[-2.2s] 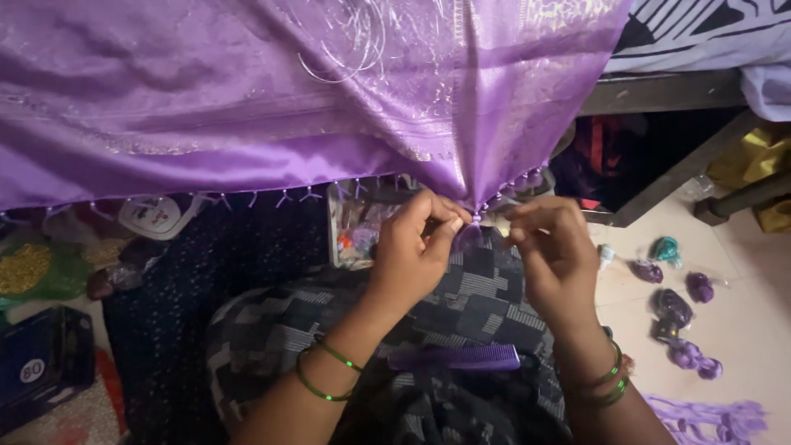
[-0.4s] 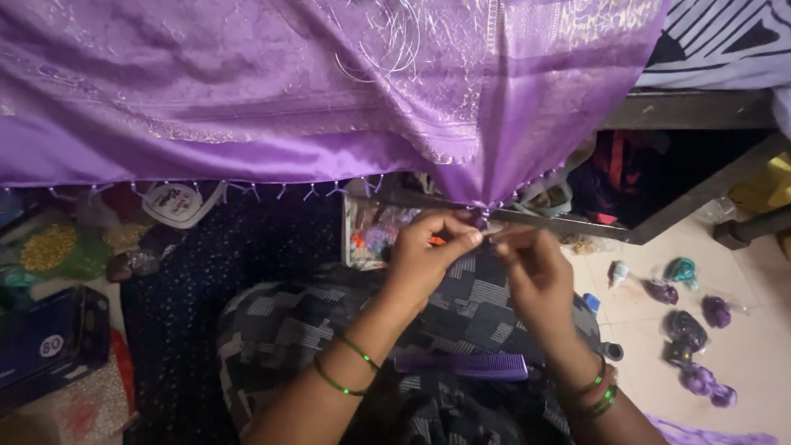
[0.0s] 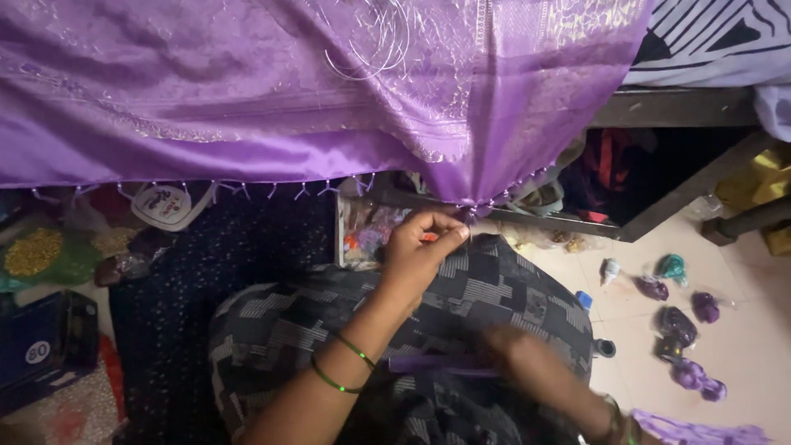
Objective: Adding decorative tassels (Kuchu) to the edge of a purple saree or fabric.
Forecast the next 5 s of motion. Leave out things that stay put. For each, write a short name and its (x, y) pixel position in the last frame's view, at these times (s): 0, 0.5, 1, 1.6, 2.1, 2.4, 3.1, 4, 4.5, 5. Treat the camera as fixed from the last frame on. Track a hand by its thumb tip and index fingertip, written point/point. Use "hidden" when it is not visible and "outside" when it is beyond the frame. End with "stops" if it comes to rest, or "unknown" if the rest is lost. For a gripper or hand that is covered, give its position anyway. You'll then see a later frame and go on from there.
large metal scissors: hidden hidden hidden (552, 295) (584, 274) (599, 267) (523, 216) (532, 353) (519, 358) (499, 365)
purple thread bundle on a needle: (465, 232) (463, 227) (451, 239) (450, 228) (448, 229) (447, 223) (444, 225) (448, 238) (481, 283) (504, 234)
left hand: (465, 233)/(461, 230) (471, 224)/(464, 222) (463, 210)/(458, 209) (450, 215)/(448, 215) (471, 201)/(473, 188) (469, 198)/(470, 196) (451, 207)/(445, 220) (443, 233)/(448, 233) (503, 253)/(513, 247) (400, 239)/(396, 235)
right hand: (500, 357)/(485, 336) (550, 421)/(539, 405) (582, 403)/(568, 391) (566, 352)/(574, 347) (588, 334)/(608, 328) (598, 323)/(604, 276) (554, 275)/(567, 229) (559, 388)/(535, 365) (471, 319)/(462, 303) (550, 230)/(546, 225)

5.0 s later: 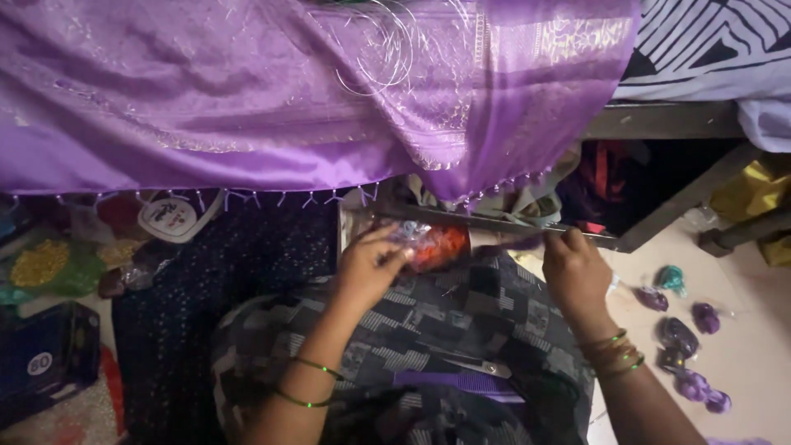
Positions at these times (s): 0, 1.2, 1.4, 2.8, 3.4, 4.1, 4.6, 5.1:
purple silk saree: (340, 99) (340, 99) (352, 113) (342, 119) stops
purple plastic comb: (460, 384) (460, 384) (460, 384) (460, 384) (460, 384) (460, 384) (476, 394) (649, 354)
purple thread bundle on a needle: (507, 246) (562, 269) (625, 287) (483, 320) (468, 310) (637, 324) (585, 327) (561, 328)
left hand: (406, 250)/(402, 247) (370, 240)/(369, 227) (266, 183)/(276, 189) (463, 348)/(460, 317) (477, 281)/(486, 279) (626, 322)/(623, 313) (561, 314)/(565, 309) (510, 319)/(515, 320)
right hand: (552, 242)/(548, 236) (694, 240)/(700, 238) (646, 249)/(646, 248) (500, 333)/(493, 321) (519, 366)/(520, 342) (525, 410)/(514, 382) (497, 421)/(499, 410) (616, 401)/(629, 392)

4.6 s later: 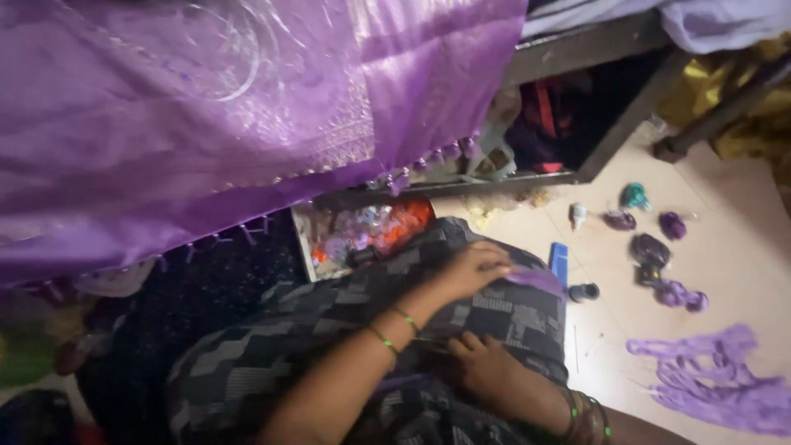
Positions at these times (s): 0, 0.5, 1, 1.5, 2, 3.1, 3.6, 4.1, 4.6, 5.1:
purple plastic comb: (426, 379) (561, 311) (574, 264) (499, 279) (559, 242) (496, 269) (490, 278) (491, 278) (556, 253) (515, 278)
purple thread bundle on a needle: (531, 278) (510, 285) (502, 302) (488, 305) (490, 303) (480, 303) (473, 305) (469, 296) (451, 293) (438, 304)
left hand: (507, 271)/(510, 265) (460, 288)/(466, 287) (456, 323)/(460, 323) (455, 327)/(456, 327) (438, 323)/(439, 325) (437, 324)/(439, 325) (428, 325)/(430, 327) (419, 317)/(423, 319) (389, 299)/(392, 300) (405, 298)/(409, 299)
right hand: (466, 391)/(468, 379) (564, 348)/(574, 337) (573, 294)/(577, 287) (540, 300)/(546, 287) (560, 282)/(561, 277) (537, 294)/(540, 284) (532, 304)/(524, 291) (527, 304)/(522, 288) (566, 282)/(568, 274) (427, 327)/(412, 278)

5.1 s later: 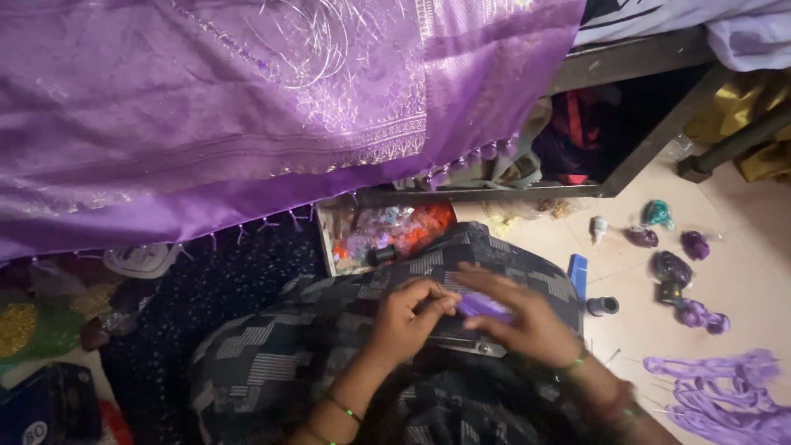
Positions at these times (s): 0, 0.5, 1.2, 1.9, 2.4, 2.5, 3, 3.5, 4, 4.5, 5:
purple silk saree: (274, 114) (274, 114) (274, 114) (274, 114) (274, 114) (274, 114) (274, 114) (293, 131) (291, 120) (288, 117) (291, 111)
purple plastic comb: (553, 283) (488, 309) stops
purple thread bundle on a needle: (480, 305) (343, 311) (394, 307) (527, 238) (485, 276) (488, 276) (551, 233) (441, 250) (473, 229) (453, 231) (443, 242)
left hand: (446, 297)/(450, 299) (256, 280)/(262, 272) (392, 316)/(388, 301) (379, 299)/(373, 304) (484, 323)/(480, 294) (461, 312)/(458, 314) (448, 195)/(442, 169) (451, 185)/(453, 172) (433, 195)/(440, 195) (420, 197)/(427, 194) (420, 209)/(425, 209)
right hand: (466, 327)/(455, 278) (423, 347)/(421, 353) (408, 317)/(398, 294) (684, 176)/(676, 181) (495, 239)/(490, 231) (534, 213)/(531, 207) (580, 190)/(590, 189) (445, 260)/(441, 250) (495, 229)/(493, 226) (478, 236)/(478, 232) (465, 242)/(466, 234)

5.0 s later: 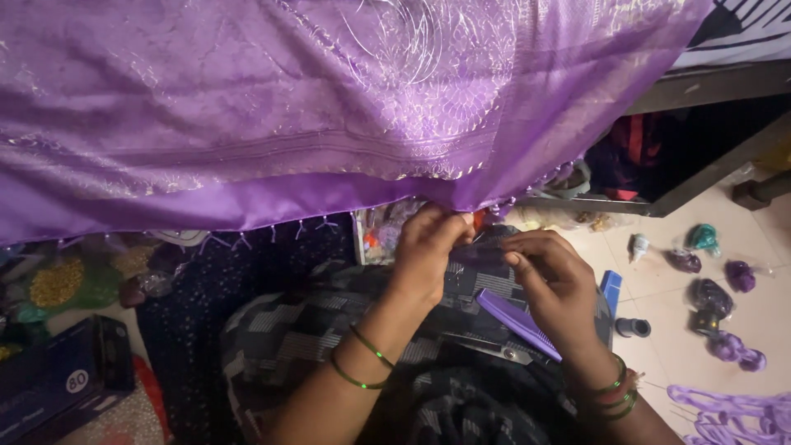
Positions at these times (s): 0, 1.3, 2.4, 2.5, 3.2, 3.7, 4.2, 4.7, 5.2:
purple silk saree: (352, 109) (348, 128) (342, 129) (341, 131) (340, 134) (334, 134) (332, 126) (317, 111) (316, 116)
purple thread bundle on a needle: (484, 255) (496, 237) (496, 235) (496, 236) (495, 237) (493, 236) (493, 237) (490, 245) (482, 258)
left hand: (463, 218)/(467, 218) (479, 241)/(479, 235) (485, 245)/(482, 240) (485, 245)/(482, 240) (485, 246)/(483, 241) (482, 245)/(481, 242) (484, 244)/(482, 239) (483, 240)/(481, 237) (493, 223)/(515, 231)
right hand: (508, 257)/(509, 249) (511, 231)/(501, 220) (510, 227)/(506, 220) (511, 229)/(505, 220) (511, 228)/(501, 219) (508, 229)/(501, 220) (508, 232)/(500, 223) (514, 245)/(509, 237) (526, 243)/(529, 236)

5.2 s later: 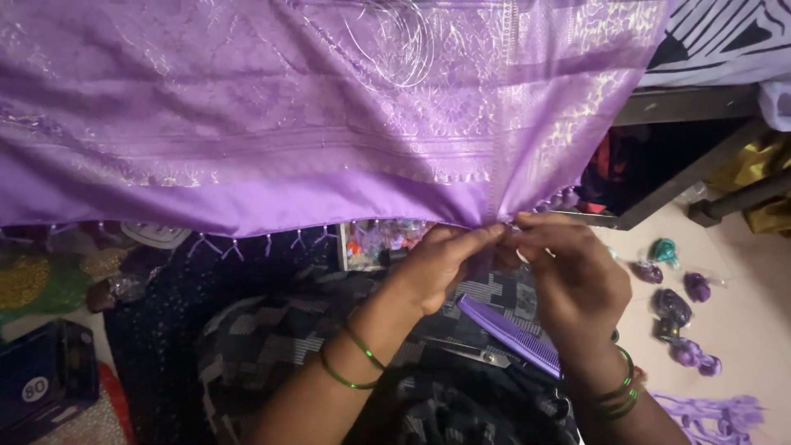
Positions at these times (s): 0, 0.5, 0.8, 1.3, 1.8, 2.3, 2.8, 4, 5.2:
purple silk saree: (346, 116) (352, 116) (356, 113) (352, 123) (357, 123) (367, 128) (364, 129) (326, 118) (314, 105)
purple thread bundle on a needle: (482, 263) (502, 246) (509, 240) (511, 231) (517, 224) (500, 261) (633, 166) (466, 270) (459, 239)
left hand: (493, 230)/(513, 239) (502, 239)/(514, 246) (507, 232)/(514, 254) (508, 219)/(521, 231) (513, 215)/(528, 215) (516, 224)/(534, 216) (500, 235)/(510, 246) (471, 238)/(484, 245) (465, 250)/(464, 244)
right hand: (526, 249)/(529, 242) (524, 238)/(536, 230) (537, 217)/(557, 218) (543, 206)/(564, 208) (567, 186)/(584, 197) (581, 182)/(598, 189) (737, 216)/(729, 215) (502, 324)/(470, 332) (462, 220)/(458, 230)

